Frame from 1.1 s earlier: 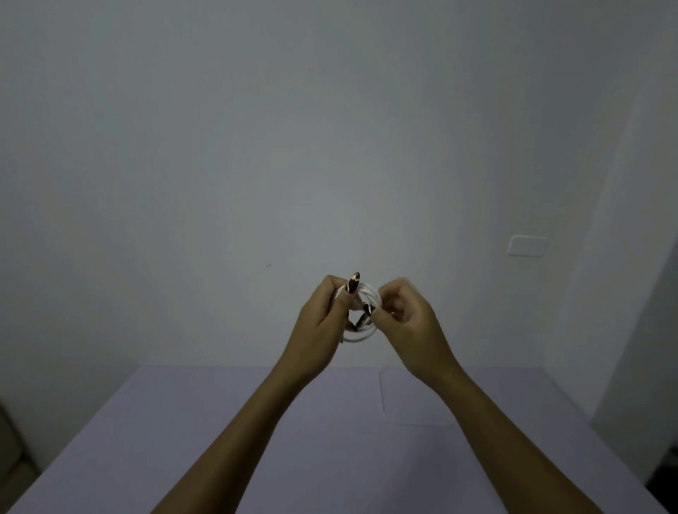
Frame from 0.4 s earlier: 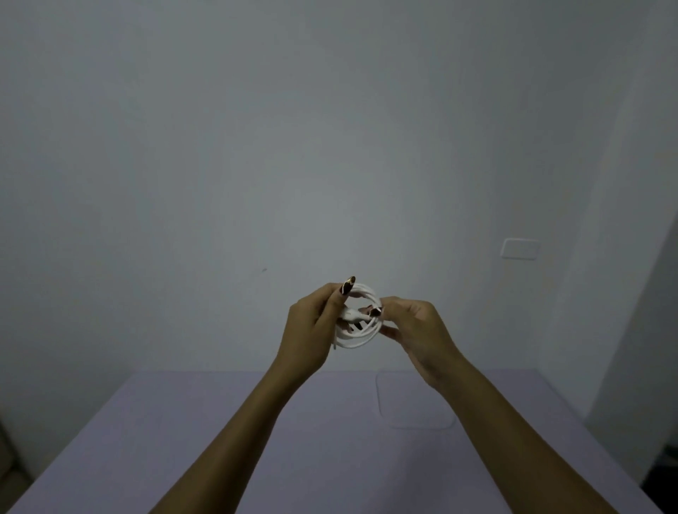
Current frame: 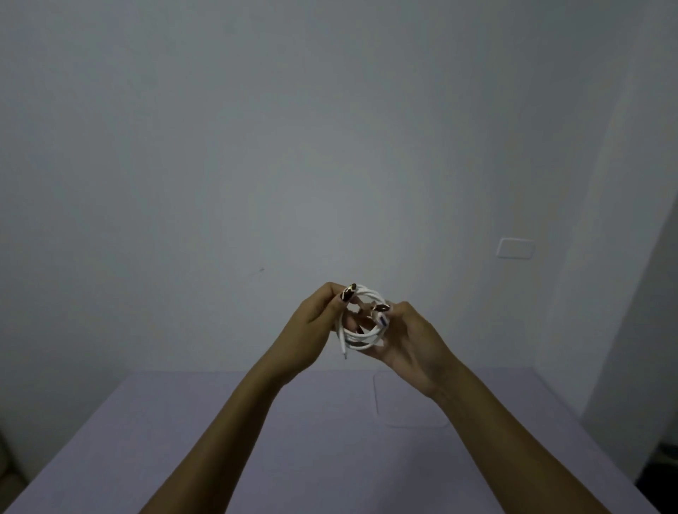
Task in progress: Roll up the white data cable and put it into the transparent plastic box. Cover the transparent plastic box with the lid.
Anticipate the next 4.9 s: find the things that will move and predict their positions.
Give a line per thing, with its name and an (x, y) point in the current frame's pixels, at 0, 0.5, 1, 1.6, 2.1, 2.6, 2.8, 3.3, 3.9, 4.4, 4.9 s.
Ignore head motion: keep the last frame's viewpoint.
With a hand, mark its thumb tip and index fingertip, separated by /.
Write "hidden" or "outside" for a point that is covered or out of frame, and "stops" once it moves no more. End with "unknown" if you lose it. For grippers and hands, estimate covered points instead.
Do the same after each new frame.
white data cable: (363, 318) (358, 305) (350, 312) (313, 500) outside outside outside stops
left hand: (344, 293)/(356, 305) (334, 284)/(347, 293) (328, 303)/(336, 301) (297, 493)/(288, 488) outside outside outside outside outside (345, 491)/(344, 484) (343, 443)/(336, 432)
right hand: (374, 310)/(349, 308) (376, 305)/(362, 297) (364, 317)/(357, 301) (319, 503)/(325, 484) outside outside outside outside outside (446, 507)/(446, 474) (445, 450)/(453, 431)

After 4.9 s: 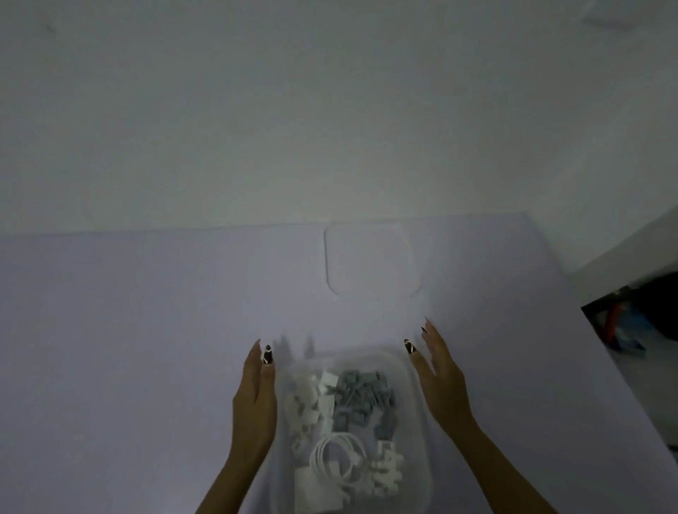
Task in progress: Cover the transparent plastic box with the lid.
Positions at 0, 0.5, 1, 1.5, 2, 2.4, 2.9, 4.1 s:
transparent plastic box: (351, 437) (351, 437) (351, 437) (351, 437) (351, 437) (351, 437) (345, 426) (323, 421)
transparent plastic lid: (371, 259) (365, 262) (370, 243) (371, 272) (351, 441) (348, 439) (346, 445) (321, 438)
left hand: (266, 361)/(259, 337) (328, 250)/(309, 240) (327, 230)/(316, 214) (263, 234)/(291, 236) (294, 429)/(265, 385) (295, 428)/(269, 388) (292, 439)/(266, 398) (262, 437)/(234, 402)
right hand: (412, 351)/(427, 322) (393, 250)/(413, 239) (409, 224)/(404, 237) (429, 268)/(427, 246) (391, 403)/(406, 362) (393, 405)/(408, 361) (391, 407)/(405, 366) (365, 398)/(374, 358)

